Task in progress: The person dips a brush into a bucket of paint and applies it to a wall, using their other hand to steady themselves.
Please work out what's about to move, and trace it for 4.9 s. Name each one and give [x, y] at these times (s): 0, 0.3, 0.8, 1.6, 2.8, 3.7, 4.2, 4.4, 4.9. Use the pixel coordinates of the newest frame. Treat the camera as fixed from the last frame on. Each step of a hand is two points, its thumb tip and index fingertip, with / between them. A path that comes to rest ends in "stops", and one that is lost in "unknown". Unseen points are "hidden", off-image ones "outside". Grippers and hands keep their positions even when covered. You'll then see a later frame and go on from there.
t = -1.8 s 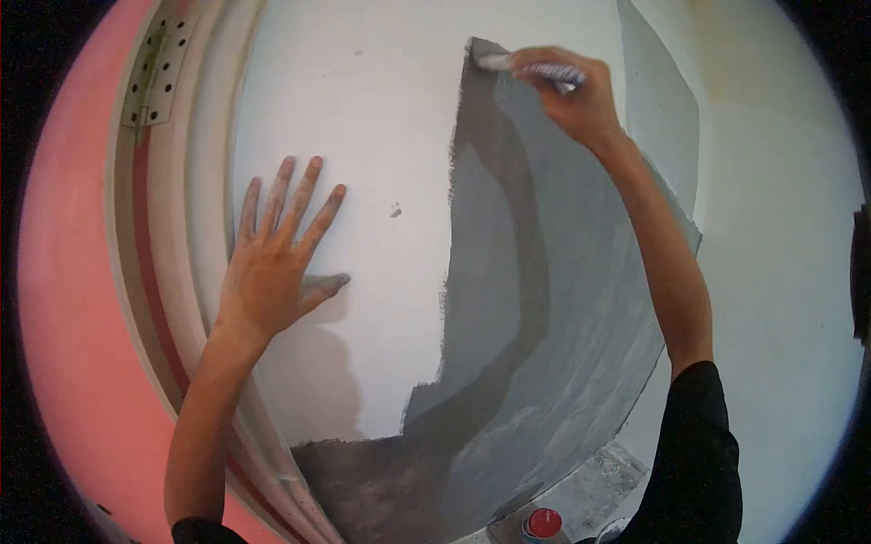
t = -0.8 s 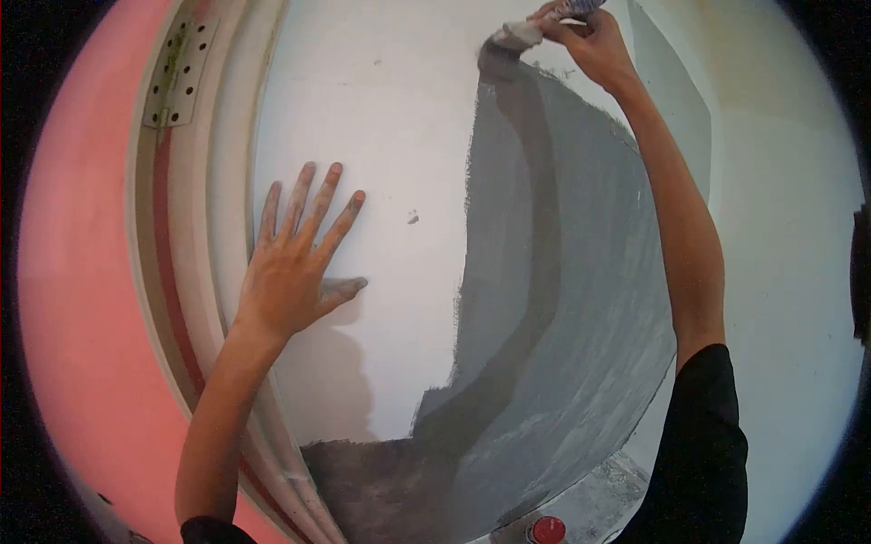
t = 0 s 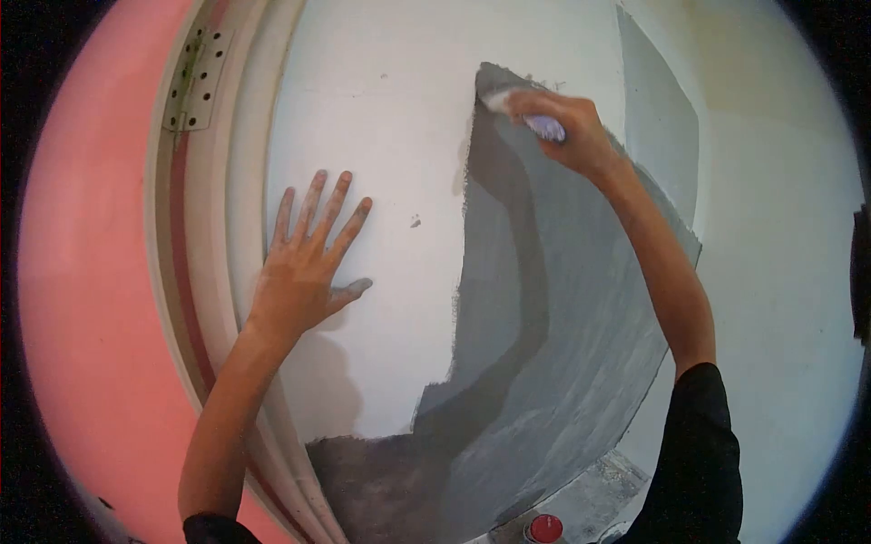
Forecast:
paintbrush with blue and white handle: [520, 110] [557, 93] [565, 95] [541, 191] [538, 252] [505, 410] [499, 420] [530, 398] [490, 452]
right hand: [536, 122]/[515, 110] [556, 103]/[551, 86] [565, 107]/[562, 93] [540, 203]/[535, 187] [535, 271]/[527, 255] [505, 415]/[492, 409] [504, 433]/[489, 426] [528, 411]/[519, 397] [495, 460]/[486, 452]

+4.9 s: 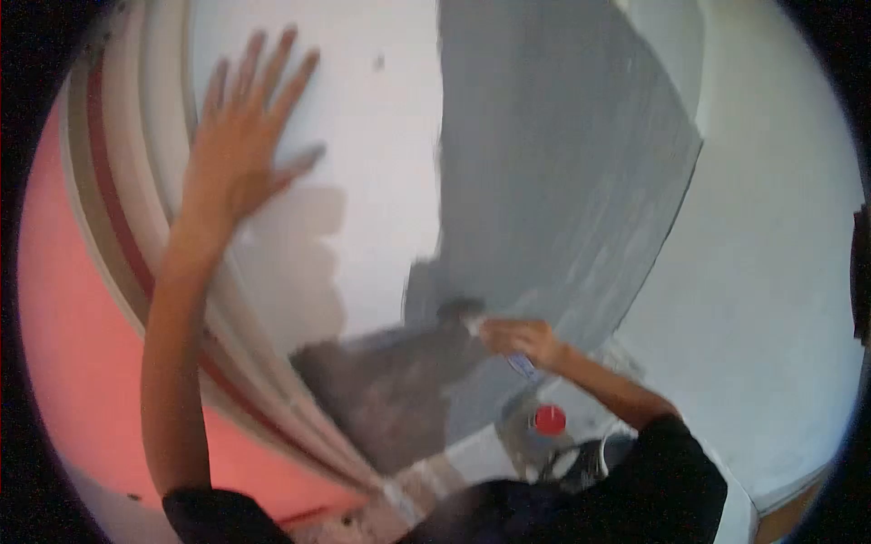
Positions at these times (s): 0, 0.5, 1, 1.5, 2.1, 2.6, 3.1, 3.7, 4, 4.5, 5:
paintbrush with blue and white handle: [493, 340] outside outside outside outside outside outside [604, 328] [651, 456] [656, 450] [608, 451]
left hand: [302, 149]/[320, 56] [305, 158]/[313, 45] [315, 157]/[316, 46] [316, 156]/[316, 46] [318, 159]/[314, 53] [309, 159]/[313, 57] [311, 306]/[297, 240] [510, 487]/[504, 483] [555, 512]/[546, 519] [594, 477]/[586, 466] [604, 477]/[595, 473]
right hand: [499, 350]/[488, 341] outside outside outside outside outside outside [612, 331]/[603, 328] [661, 461]/[655, 457] [656, 453]/[655, 448] [611, 454]/[604, 448]

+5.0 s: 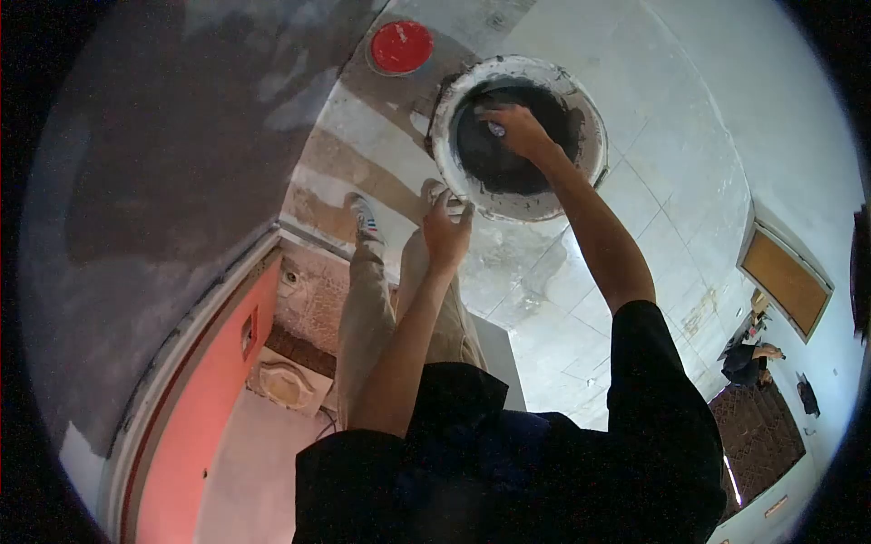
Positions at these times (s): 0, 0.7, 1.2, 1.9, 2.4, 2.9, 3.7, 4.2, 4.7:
paintbrush with blue and white handle: [490, 121] [523, 132] [525, 164] [215, 216] hidden hidden hidden hidden hidden
left hand: [472, 206]/[456, 190] [466, 216]/[442, 195] [368, 325]/[354, 313] [258, 395]/[236, 392] [140, 501]/[139, 518] [112, 469]/[121, 504] [107, 464]/[121, 495] stops
right hand: [498, 129]/[479, 116] [520, 147]/[514, 130] [510, 175]/[517, 155] [245, 230]/[224, 208] unknown

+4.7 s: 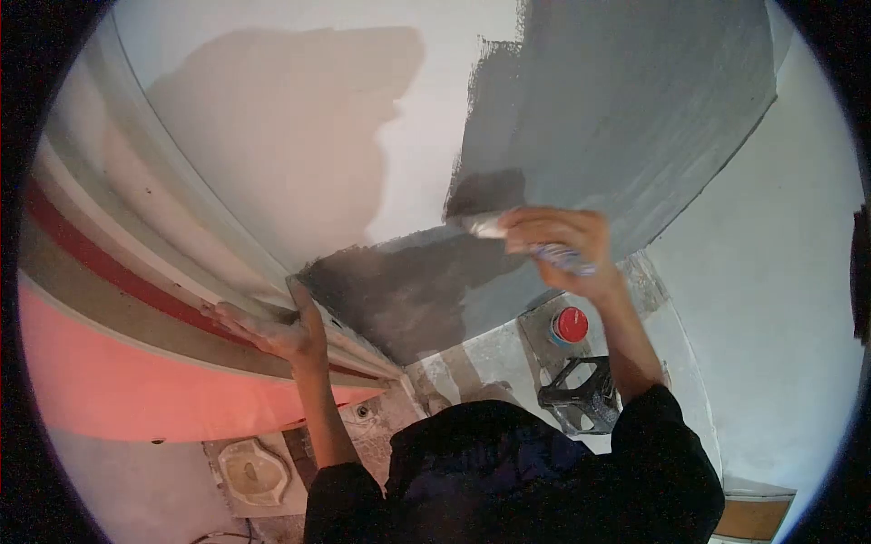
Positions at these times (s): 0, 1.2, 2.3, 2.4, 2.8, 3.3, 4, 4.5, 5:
paintbrush with blue and white handle: [517, 237] [618, 167] [621, 12] [655, 28] [504, 201] [519, 223] [557, 205] [613, 98] [540, 175]
left hand: [291, 277]/[215, 300] [302, 281]/[256, 271] [343, 109]/outside [343, 114]/outside unknown
right hand: [532, 251]/[511, 238] [623, 180]/[617, 172] [612, 34]/[604, 3] [648, 61]/[643, 26] [521, 213]/[499, 191] [539, 237]/[523, 215] [569, 218]/[555, 197] [606, 115]/[608, 85] [549, 188]/[538, 169]

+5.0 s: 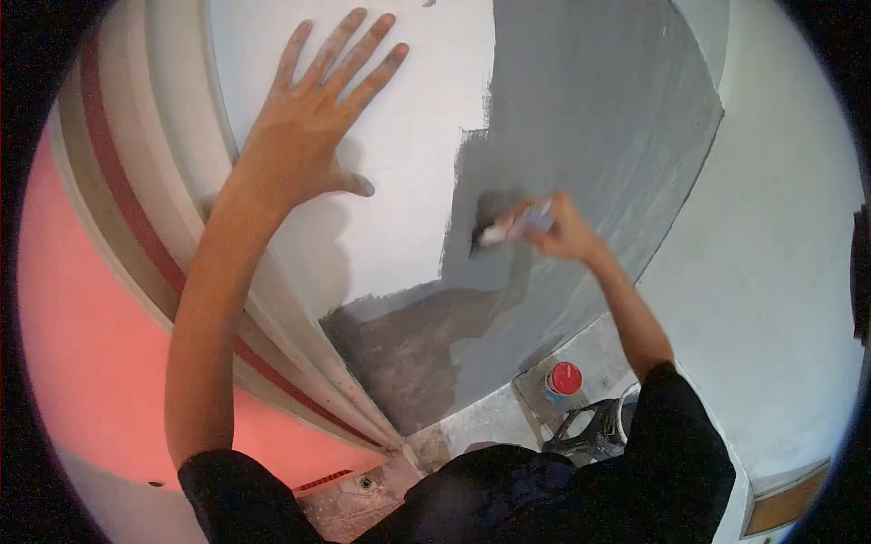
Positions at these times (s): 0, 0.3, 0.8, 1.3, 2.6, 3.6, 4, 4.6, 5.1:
paintbrush with blue and white handle: [512, 226] [582, 69] [607, 398] [655, 412] [661, 420] [650, 308] [588, 223] [548, 178] [568, 143]
left hand: [353, 188]/[420, 44] [349, 182]/[418, 43] [525, 356]/[525, 324] [624, 446]/[616, 425] [614, 447]/[596, 437] [487, 395]/[469, 379] [395, 241]/[395, 178] [302, 115]/[310, 30] [248, 81]/[299, 17]
right hand: [519, 235]/[510, 221] [583, 77]/[583, 64] [613, 397]/[612, 397] [653, 410]/[652, 411] [664, 422]/[662, 420] [650, 315]/[653, 312] [580, 233]/[586, 225] [543, 194]/[543, 181] [562, 157]/[560, 142]

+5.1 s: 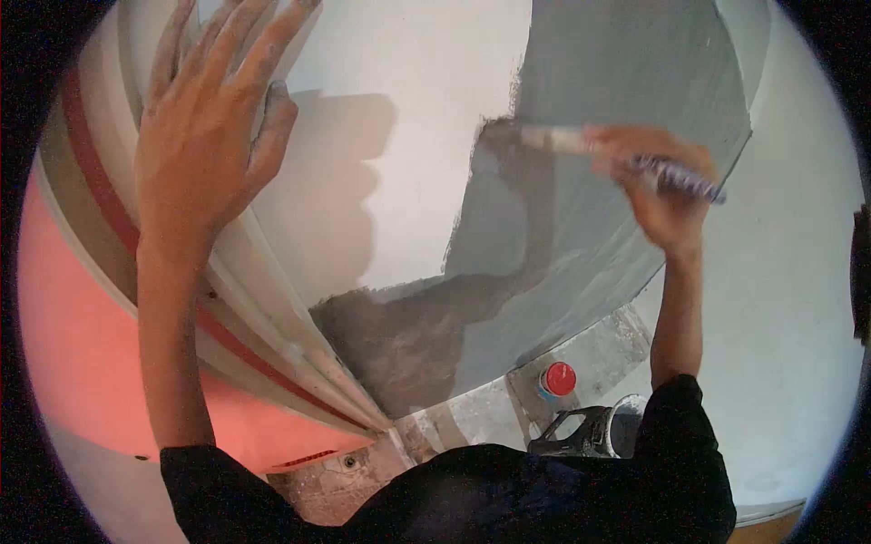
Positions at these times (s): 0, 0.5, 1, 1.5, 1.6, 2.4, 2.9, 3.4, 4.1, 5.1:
paintbrush with blue and white handle: [606, 152] [566, 166] [540, 240] [605, 135] [572, 208] [551, 255] [566, 162] [502, 293] [524, 289] [489, 263]
left hand: [230, 51]/outside [274, 93]/outside [269, 93]/outside [274, 102]/[308, 3] [276, 105]/[310, 4] [263, 102]/[305, 6] [260, 89]/[335, 1] unknown
right hand: [597, 167]/[597, 149] [556, 182]/[555, 167] [537, 255]/[526, 245] [606, 144]/[593, 126] [571, 218]/[560, 206] [551, 265]/[543, 250] [565, 171]/[562, 153] [510, 299]/[499, 290] [529, 300]/[520, 288] [493, 275]/[485, 263]

